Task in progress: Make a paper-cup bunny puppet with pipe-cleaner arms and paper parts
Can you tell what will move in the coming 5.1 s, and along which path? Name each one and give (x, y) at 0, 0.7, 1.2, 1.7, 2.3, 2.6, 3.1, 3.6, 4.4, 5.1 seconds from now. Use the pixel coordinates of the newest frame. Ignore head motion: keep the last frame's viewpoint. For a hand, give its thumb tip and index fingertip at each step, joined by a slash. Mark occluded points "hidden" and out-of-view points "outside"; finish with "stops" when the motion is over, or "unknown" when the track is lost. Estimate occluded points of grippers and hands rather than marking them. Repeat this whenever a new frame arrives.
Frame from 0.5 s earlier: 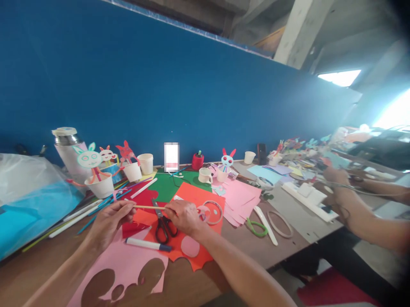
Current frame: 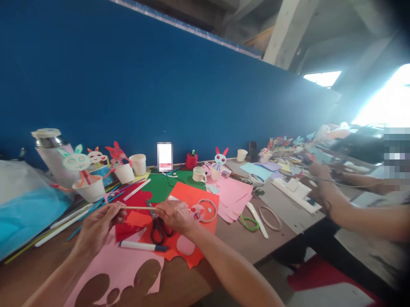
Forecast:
thin pale wooden stick: (139, 208) (140, 211) (138, 210) (142, 204) (141, 210) (142, 209) (142, 210) (142, 207) (142, 204) (147, 201)
left hand: (121, 205)/(123, 207) (127, 207)/(125, 213) (118, 205)/(120, 207) (116, 204)/(110, 222) (124, 207)/(126, 210) (122, 207)/(124, 209) (128, 209)/(130, 208) (126, 208)/(128, 207) (117, 204)/(124, 203) (133, 197)/(138, 197)
right hand: (156, 210)/(157, 214) (155, 214)/(157, 216) (157, 213)/(155, 215) (163, 208)/(159, 211) (161, 211)/(161, 215) (162, 211)/(161, 211) (162, 211)/(163, 218) (165, 208)/(163, 209) (167, 206)/(165, 207) (167, 205)/(169, 208)

